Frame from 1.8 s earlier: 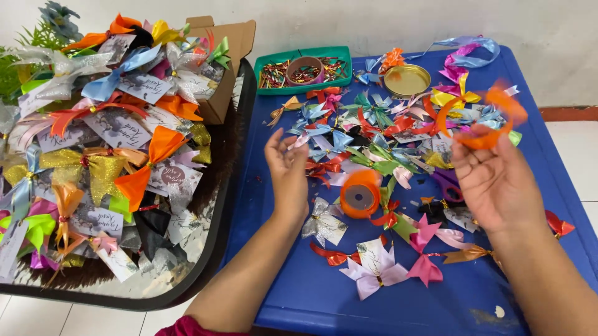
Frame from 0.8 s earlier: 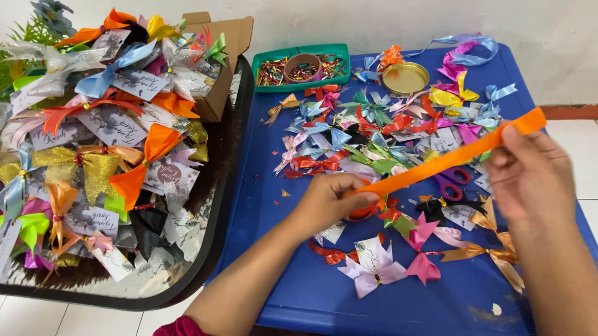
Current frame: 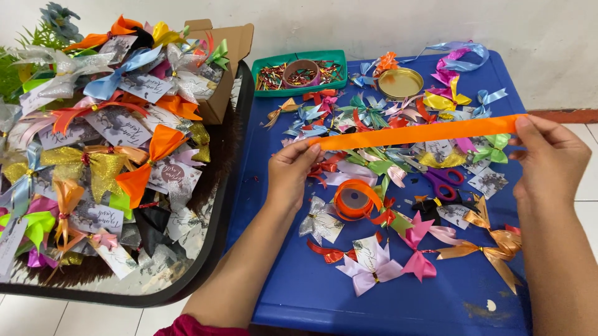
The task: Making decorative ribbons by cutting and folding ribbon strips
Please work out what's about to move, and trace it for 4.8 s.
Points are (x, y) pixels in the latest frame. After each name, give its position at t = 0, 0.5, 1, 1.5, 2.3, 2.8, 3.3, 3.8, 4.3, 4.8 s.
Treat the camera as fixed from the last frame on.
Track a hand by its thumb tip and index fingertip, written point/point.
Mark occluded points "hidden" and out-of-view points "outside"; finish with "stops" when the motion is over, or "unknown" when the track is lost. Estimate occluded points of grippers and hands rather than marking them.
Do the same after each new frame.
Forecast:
orange ribbon strip: (416, 134) (410, 184) (417, 181) (405, 198) (472, 155) (388, 206) (384, 200) (386, 197) (385, 194) (378, 200)
left hand: (318, 148)/(316, 138) (375, 197)/(371, 189) (381, 205)/(373, 190) (410, 241)/(409, 200) (389, 230)/(386, 208) (391, 212)/(390, 218) (382, 209)/(378, 211) (386, 202)/(393, 215) (383, 197)/(389, 217) (383, 201)/(380, 218)
right hand: (521, 117)/(522, 115) (380, 212)/(382, 195) (390, 201)/(390, 186) (404, 213)/(397, 198) (504, 193)/(490, 190) (397, 211)/(388, 202) (386, 207)/(387, 199) (391, 201)/(384, 195) stops

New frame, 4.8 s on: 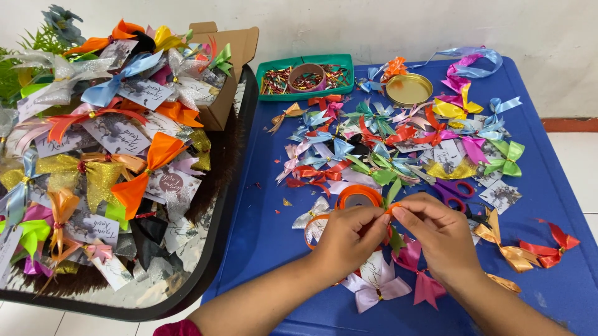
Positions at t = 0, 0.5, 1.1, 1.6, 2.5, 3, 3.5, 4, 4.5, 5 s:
orange ribbon strip: (383, 215) (382, 215) (382, 215) (371, 195) (362, 186) (357, 183) (355, 179) (362, 188) (367, 198) (367, 197)
purple-handled scissors: (445, 189) (445, 189) (445, 189) (445, 189) (448, 190) (435, 191) (433, 188) (382, 221) stops
left hand: (389, 217)/(385, 235) (390, 217)/(383, 234) (391, 217)/(385, 234) (371, 201)/(375, 218) (358, 191)/(369, 205) (354, 188)/(366, 198) (352, 185)/(364, 194) (357, 192)/(362, 215) (365, 201)/(361, 228) (364, 200)/(361, 226)
right hand: (396, 213)/(391, 210) (397, 213)/(391, 207) (398, 211)/(392, 211) (441, 187)/(445, 184) (466, 200)/(459, 181) (456, 202)/(447, 178) (450, 198)/(429, 176) (382, 249)/(370, 221) (384, 255)/(363, 214) (378, 253)/(364, 219)

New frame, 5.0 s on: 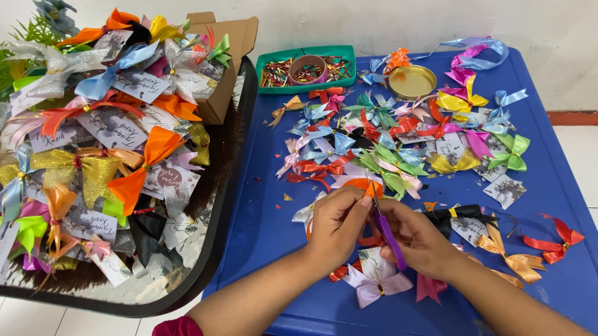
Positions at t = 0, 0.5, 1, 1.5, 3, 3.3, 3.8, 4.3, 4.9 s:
orange ribbon strip: (369, 193) (370, 194) (371, 195) (370, 195) (372, 201) (371, 202) (370, 198) (369, 199) (370, 205)
right hand: (379, 250)/(366, 215) (382, 253)/(367, 222) (380, 256)/(369, 228) (377, 253)/(368, 227) (386, 263)/(370, 232) (382, 264)/(370, 237) (385, 263)/(368, 232) (379, 266)/(365, 232) (382, 266)/(367, 233)

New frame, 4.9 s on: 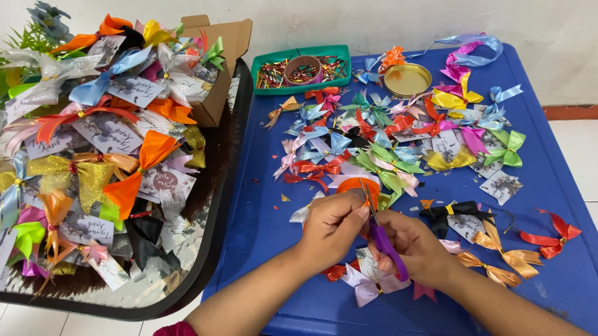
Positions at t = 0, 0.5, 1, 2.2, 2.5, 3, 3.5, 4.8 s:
orange ribbon strip: (364, 204) (366, 205) (349, 197) (387, 198) (404, 165) (395, 145) (379, 206) (386, 204)
purple-handled scissors: (377, 231) (380, 228) (418, 181) (449, 167) (516, 135) (555, 125) (525, 155) (423, 210)
left hand: (366, 206)/(357, 230) (366, 206)/(364, 229) (335, 175)/(376, 194) (385, 214)/(370, 218) (351, 177)/(347, 187) (311, 150)/(308, 151) (357, 193)/(345, 165) (380, 203)/(370, 207)
right hand: (378, 265)/(363, 232) (374, 257)/(368, 231) (400, 196)/(398, 172) (414, 188)/(428, 169) (470, 149)/(493, 136) (503, 131)/(523, 129) (472, 165)/(487, 139) (388, 217)/(413, 195)

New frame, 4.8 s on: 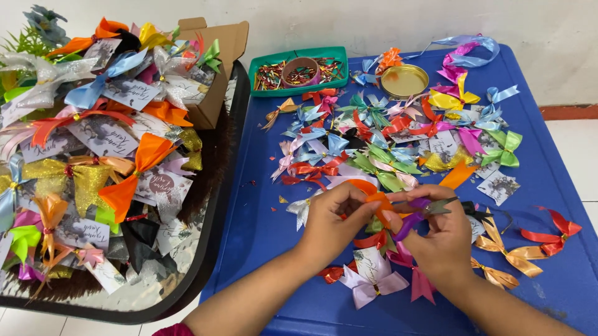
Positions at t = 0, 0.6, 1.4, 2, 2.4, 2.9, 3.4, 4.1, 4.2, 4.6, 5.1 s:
orange ribbon strip: (383, 205) (386, 203) (397, 212) (381, 222) (397, 243) (399, 243) (373, 235) (368, 226) stops
purple-handled scissors: (420, 211) (416, 219) (407, 222) (443, 219) (438, 204) (446, 203) (391, 223) (381, 232) (381, 233) (382, 241) (384, 245)
left hand: (378, 204)/(367, 209) (369, 198)/(370, 200) (379, 213)/(390, 212) (367, 200)/(372, 215) (380, 212)/(378, 224) (389, 219)/(391, 230) (353, 193)/(358, 206) (361, 202)/(360, 222) (361, 203)/(361, 222) (365, 206)/(363, 227) (367, 211)/(363, 232)
right hand: (386, 219)/(411, 196) (386, 217)/(410, 200) (392, 213)/(393, 209) (402, 207)/(414, 203) (391, 216)/(409, 201) (397, 210)/(419, 202) (369, 244)/(374, 224) (365, 262)/(367, 243) (365, 263)/(366, 244) (369, 269)/(376, 256) (371, 275)/(377, 258)

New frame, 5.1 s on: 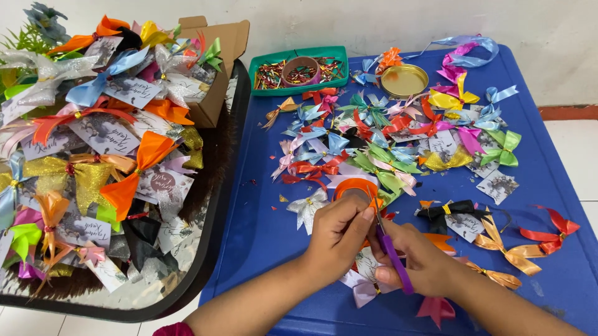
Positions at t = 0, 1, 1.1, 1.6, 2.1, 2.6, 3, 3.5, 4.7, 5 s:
orange ribbon strip: (374, 226) (372, 229) (372, 229) (372, 231) (368, 236) (366, 237) (366, 237) (364, 238) (368, 240) (367, 244)
purple-handled scissors: (386, 243) (386, 245) (385, 245) (387, 247) (387, 245) (386, 244) (386, 245) (385, 245) (430, 178) (443, 164)
left hand: (370, 209)/(365, 230) (371, 213)/(366, 234) (371, 213)/(363, 235) (371, 216)/(365, 237) (368, 216)/(360, 234) (365, 212)/(364, 228) (364, 212)/(360, 229) (363, 210)/(358, 229) (345, 184)/(375, 207) (364, 199)/(379, 203)
right hand: (373, 272)/(378, 256) (376, 279)/(383, 267) (374, 276)/(383, 264) (377, 281)/(388, 270) (384, 280)/(392, 270) (381, 276)/(390, 268) (383, 279)/(390, 269) (381, 276)/(388, 269) (401, 201)/(427, 167) (433, 195)/(466, 157)

